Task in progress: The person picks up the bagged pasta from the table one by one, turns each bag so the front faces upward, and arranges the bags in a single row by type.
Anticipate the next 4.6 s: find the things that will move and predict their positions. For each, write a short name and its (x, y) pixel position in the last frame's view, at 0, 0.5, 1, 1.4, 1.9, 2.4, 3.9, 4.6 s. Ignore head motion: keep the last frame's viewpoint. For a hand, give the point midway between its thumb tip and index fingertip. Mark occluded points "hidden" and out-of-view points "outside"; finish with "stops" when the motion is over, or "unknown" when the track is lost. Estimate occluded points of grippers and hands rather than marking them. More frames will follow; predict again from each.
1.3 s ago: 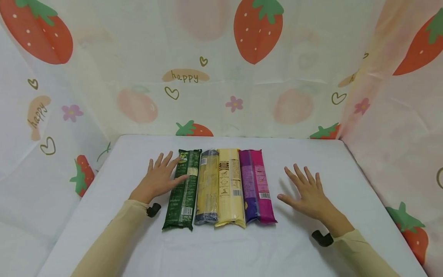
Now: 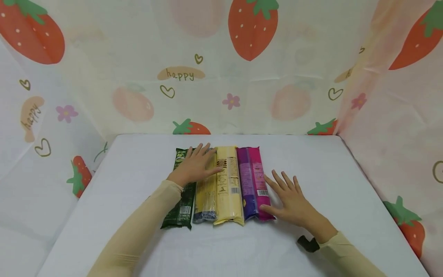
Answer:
purple and pink pasta bag: (254, 182) (254, 182) (254, 182) (254, 182) (253, 182) (254, 183) (253, 178) (255, 173)
right hand: (257, 187) (250, 193) (248, 198) (247, 200) (247, 198) (249, 199) (253, 191) (259, 182)

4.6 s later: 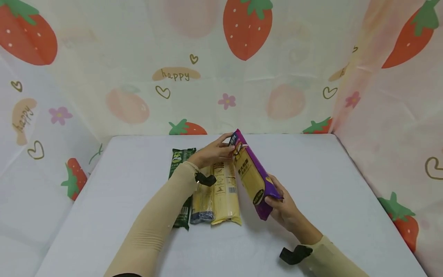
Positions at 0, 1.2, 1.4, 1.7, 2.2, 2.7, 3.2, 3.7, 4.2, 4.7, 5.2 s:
purple and pink pasta bag: (252, 172) (248, 173) (251, 172) (256, 171) (261, 169) stops
left hand: (231, 140) (228, 142) (230, 141) (239, 143) (246, 146) (248, 149) (250, 151) (236, 149) (220, 149) stops
right hand: (255, 182) (257, 187) (259, 187) (262, 186) (265, 182) (265, 179) (268, 181) (267, 180) (248, 184) (231, 196) (220, 199)

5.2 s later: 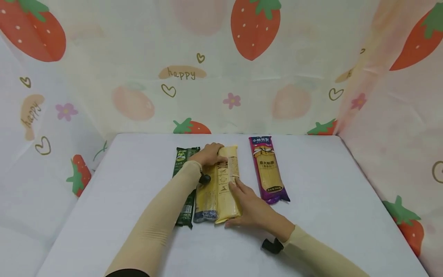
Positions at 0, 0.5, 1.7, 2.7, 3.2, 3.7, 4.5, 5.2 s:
yellow pasta bag: (228, 183) (228, 183) (236, 182) (238, 177) (237, 175) (235, 174) stops
left hand: (224, 151) (224, 152) (229, 148) (222, 145) stops
right hand: (224, 198) (222, 197) (233, 198) (238, 187) (241, 182) (240, 182) (242, 187) (240, 189)

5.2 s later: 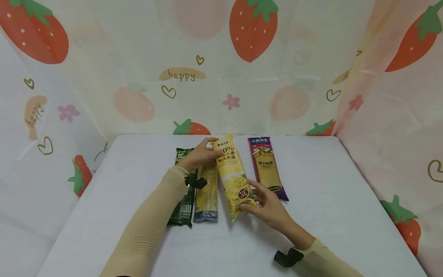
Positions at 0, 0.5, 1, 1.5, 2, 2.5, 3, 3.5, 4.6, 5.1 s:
left hand: (218, 144) (226, 144) (228, 143) (228, 143) (228, 144) (228, 146) (220, 146) (208, 150) (209, 154) (209, 155)
right hand: (239, 188) (241, 184) (239, 181) (238, 180) (238, 181) (239, 182) (234, 183) (219, 189) (203, 198) (201, 199)

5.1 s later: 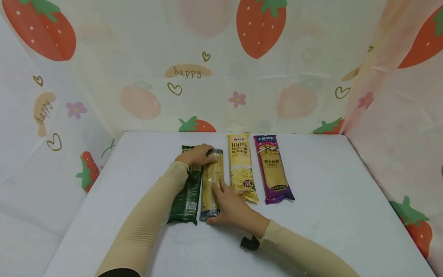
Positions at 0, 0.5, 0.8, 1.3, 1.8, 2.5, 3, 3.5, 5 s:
clear and blue pasta bag: (213, 183) (212, 185) (215, 182) (221, 177) (223, 171) (222, 170) (220, 172) (222, 173) (215, 165)
left hand: (214, 153) (213, 153) (212, 149) (210, 143) (210, 143) (211, 140) (210, 141) (209, 141) (211, 135)
right hand: (206, 197) (207, 198) (212, 196) (221, 190) (225, 182) (225, 181) (225, 183) (228, 186) (216, 181)

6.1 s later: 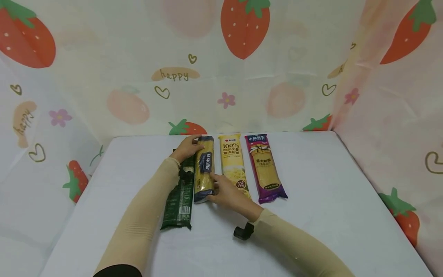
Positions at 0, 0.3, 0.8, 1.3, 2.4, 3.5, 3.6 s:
left hand: (202, 140) (202, 141) (201, 141) (191, 143) (184, 154) stops
right hand: (206, 181) (207, 183) (208, 184) (200, 187) (180, 201) stops

